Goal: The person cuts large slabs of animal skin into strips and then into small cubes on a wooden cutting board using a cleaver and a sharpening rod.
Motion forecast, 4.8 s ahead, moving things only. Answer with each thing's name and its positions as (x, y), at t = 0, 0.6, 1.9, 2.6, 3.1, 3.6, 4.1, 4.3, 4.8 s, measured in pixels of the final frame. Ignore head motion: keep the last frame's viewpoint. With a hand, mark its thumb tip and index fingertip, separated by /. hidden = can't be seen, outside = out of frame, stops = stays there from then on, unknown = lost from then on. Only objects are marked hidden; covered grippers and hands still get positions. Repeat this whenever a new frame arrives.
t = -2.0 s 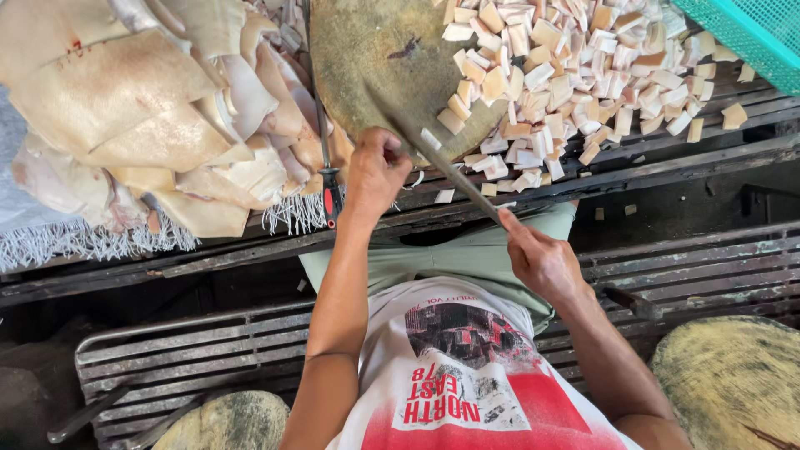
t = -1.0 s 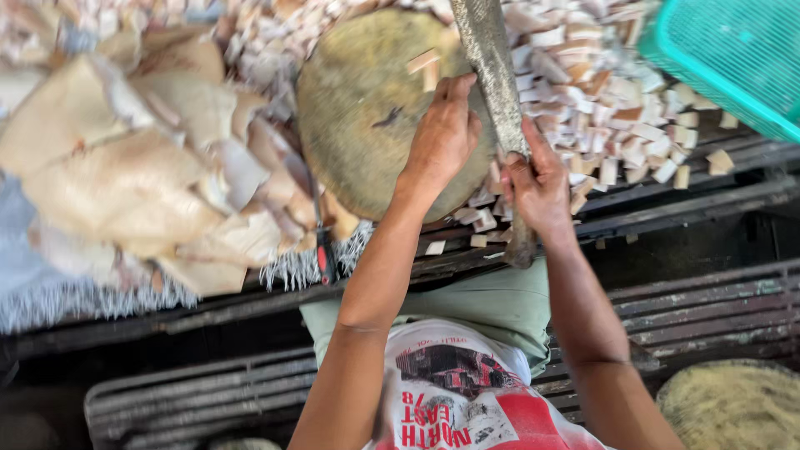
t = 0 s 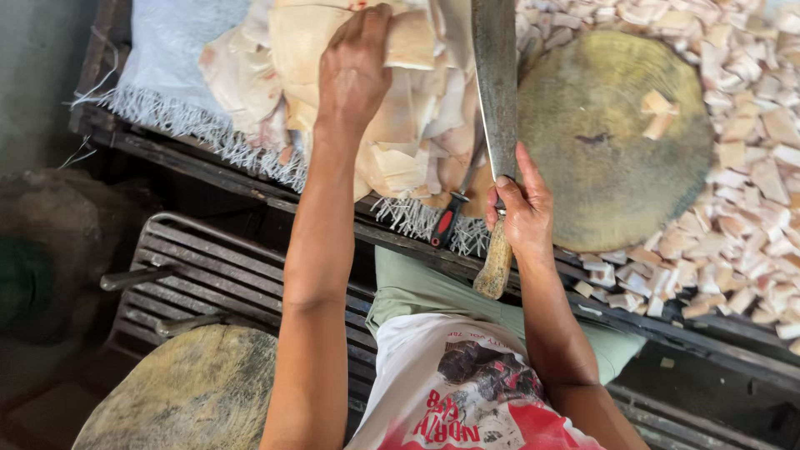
long-bladed cleaver: (499, 125) (747, 252) (645, 235) (606, 217) (600, 216) (641, 216) (614, 231) (618, 234) (780, 297)
rectangular skin piece: (375, 37) (632, 212) (580, 223) (574, 223) (577, 223) (573, 234) (570, 226) (572, 229) (569, 244)
left hand: (373, 48)/(384, 8) (573, 197)/(561, 178) (555, 205)/(551, 182) (547, 185)/(540, 171) (565, 200)/(555, 171) (560, 215)/(550, 205) (552, 209)/(541, 200) (548, 215)/(546, 188) (537, 244)/(530, 231)
right hand: (502, 184)/(520, 144) (686, 328)/(741, 298) (634, 330)/(663, 297) (616, 322)/(638, 289) (606, 326)/(621, 291) (633, 294)/(664, 257) (616, 341)/(634, 305) (620, 335)/(641, 301) (685, 361)/(749, 366)

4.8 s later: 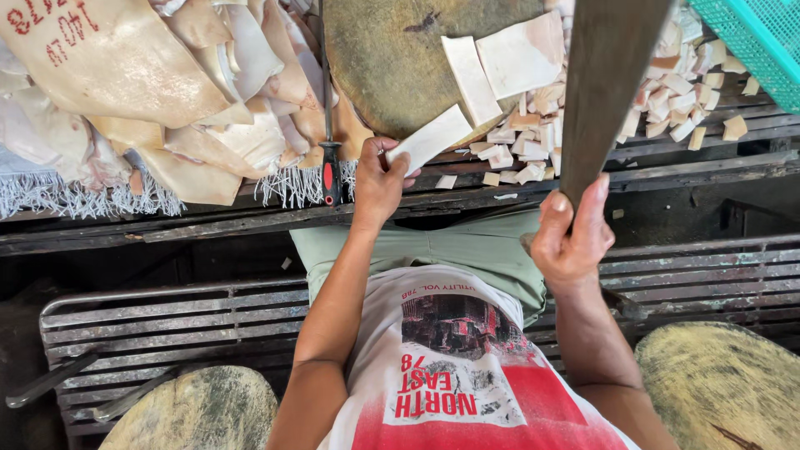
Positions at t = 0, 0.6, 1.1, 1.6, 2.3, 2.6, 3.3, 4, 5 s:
long-bladed cleaver: (600, 100) (532, 101) (586, 100) (576, 100) (444, 110) (525, 104) (506, 112) (519, 93) (484, 90)
rectangular skin piece: (429, 140) (430, 132) (439, 126) (441, 121) (445, 120) (456, 115) (456, 115) hidden hidden
white skin strip: (470, 80) (470, 80) (470, 80) (470, 80) (470, 80) (470, 80) (443, 5) (445, 125) (439, 124)
left hand: (404, 155)/(394, 145) (415, 147)/(403, 137) (417, 140)/(410, 131) (428, 130)/(420, 120) (428, 135)/(407, 119) (404, 79)/(398, 61) (402, 7)/(398, 1) (415, 134)/(415, 121) (415, 130)/(409, 116)
right hand: (556, 201)/(595, 177) (521, 197)/(531, 165) (544, 197)/(574, 170) (546, 201)/(580, 171) (495, 212)/(499, 184) (537, 192)/(553, 150) (524, 214)/(537, 174) (536, 189)/(552, 149) (518, 208)/(523, 165)

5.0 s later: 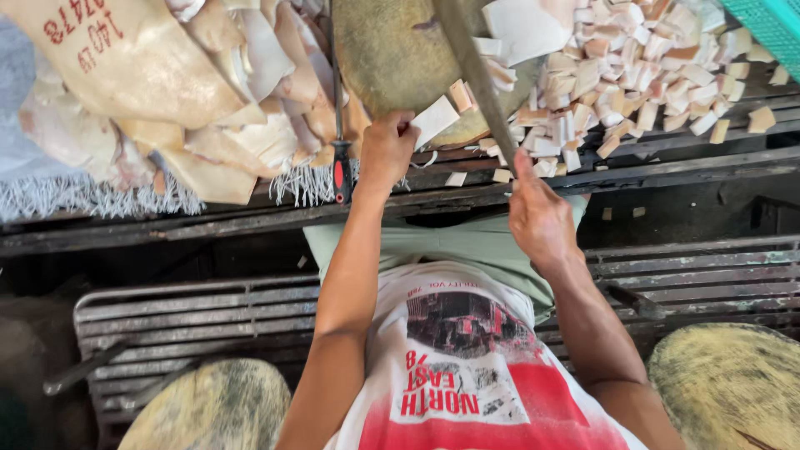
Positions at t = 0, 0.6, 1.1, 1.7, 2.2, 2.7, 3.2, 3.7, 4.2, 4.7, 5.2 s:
long-bladed cleaver: (481, 85) (519, 84) (492, 99) (569, 97) (509, 101) (539, 60) (452, 85) (556, 87) (472, 99) (469, 104) (513, 89)
square skin piece with pink corner: (529, 25) (529, 25) (529, 25) (544, 4) outside (461, 73) (450, 95) (448, 98) (445, 105) (441, 101) (450, 119)
white skin strip: (434, 120) (437, 124) (444, 123) (455, 112) (455, 112) hidden hidden hidden hidden hidden hidden
left hand: (415, 127)/(408, 113) (420, 127)/(414, 121) (429, 122)/(429, 120) (500, 33)/outside outside (445, 66)/(446, 39) (407, 88)/(396, 69) (398, 83)/(387, 65) (438, 94)/(419, 55) (432, 93)/(413, 64) (437, 107)/(420, 78)
right hand: (518, 203)/(521, 159) (537, 195)/(553, 158) (519, 196)/(531, 157) (560, 173)/(584, 137) (531, 208)/(542, 169) (559, 159)/(568, 118) (503, 193)/(501, 150) (537, 182)/(554, 155) (499, 164)/(501, 123) (516, 184)/(516, 158) (528, 173)/(540, 131)

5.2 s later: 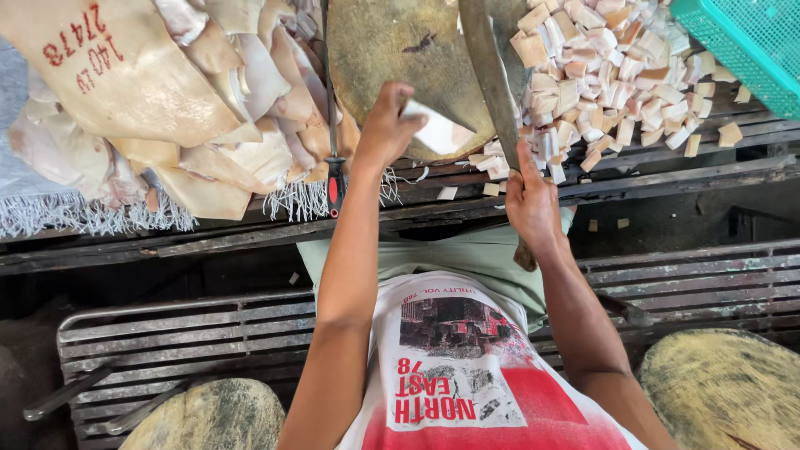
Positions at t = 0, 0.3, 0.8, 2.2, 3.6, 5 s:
long-bladed cleaver: (498, 100) (467, 101) (628, 93) (502, 97) (556, 104) (581, 100)
square skin piece with pink corner: (438, 129) (424, 143) (428, 134) (430, 131) (451, 115) (451, 115)
pink-tipped skin strip: (479, 75) (479, 75) (479, 75) (479, 75) (479, 75) (510, 70)
left hand: (426, 118)/(409, 91) (418, 174)/(397, 139) (418, 163)/(400, 135) (435, 152)/(415, 127) (478, 37)/outside (489, 45)/(488, 16)
right hand: (515, 180)/(525, 139) (499, 205)/(507, 160) (551, 198)/(572, 174) (523, 205)/(537, 175) (549, 183)/(570, 148) (565, 182)/(593, 150)

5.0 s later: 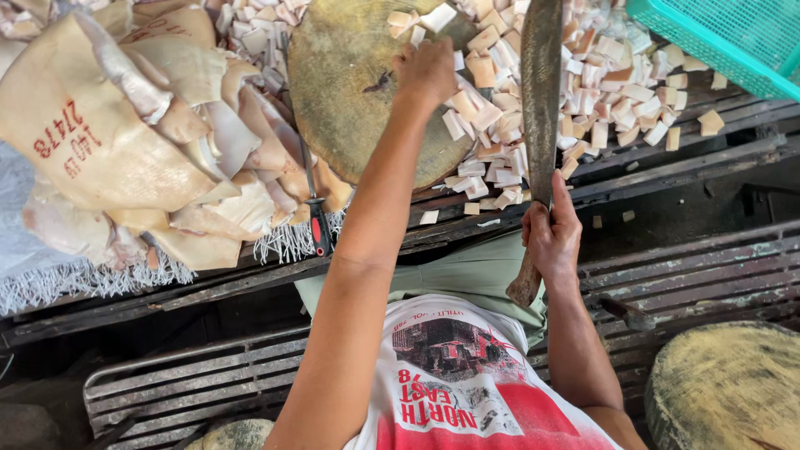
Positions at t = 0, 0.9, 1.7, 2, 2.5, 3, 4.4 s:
long-bladed cleaver: (540, 125) (468, 154) (491, 142) (410, 148) (406, 147) (397, 161) (550, 76)
pink-tipped skin strip: (471, 100) (391, 169) (391, 175) (390, 181) (387, 178) (385, 181) hidden
left hand: (447, 80)/(443, 53) (371, 171)/(370, 160) (381, 204)/(365, 169) (381, 204)/(368, 176) (384, 200)/(371, 180) (394, 200)/(374, 184) (475, 114)/(465, 75)
right hand: (538, 206)/(560, 172) (491, 229)/(499, 194) (508, 242)/(521, 214) (474, 245)/(466, 208) (475, 244)/(464, 208) (469, 247)/(457, 215) (565, 140)/(575, 102)

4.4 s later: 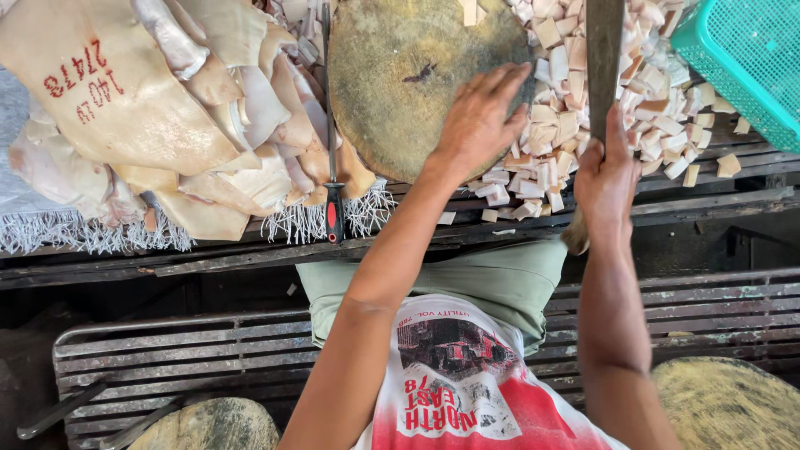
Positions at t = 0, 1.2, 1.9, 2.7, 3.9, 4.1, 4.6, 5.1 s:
long-bladed cleaver: (601, 81) (292, 92) (518, 72) (521, 132) (472, 144) (484, 140) (522, 137) (457, 146)
large skin slab with red stamp: (119, 94) (107, 99) (329, 94) (465, 83) (417, 122) (410, 130) (410, 144) (363, 174)
left hand: (524, 105)/(523, 64) (157, 102)/(47, 78) (265, 47)/(262, 10) (432, 135)/(392, 106) (373, 200)/(337, 163) (369, 206)/(344, 169) (370, 218)/(349, 186) (356, 222)/(340, 188)
right hand: (603, 146)/(620, 111) (327, 156)/(329, 105) (505, 173)/(537, 121) (526, 209)/(543, 175) (516, 253)/(517, 218) (516, 245)/(527, 210) (538, 226)/(562, 207) (500, 240)/(503, 200)

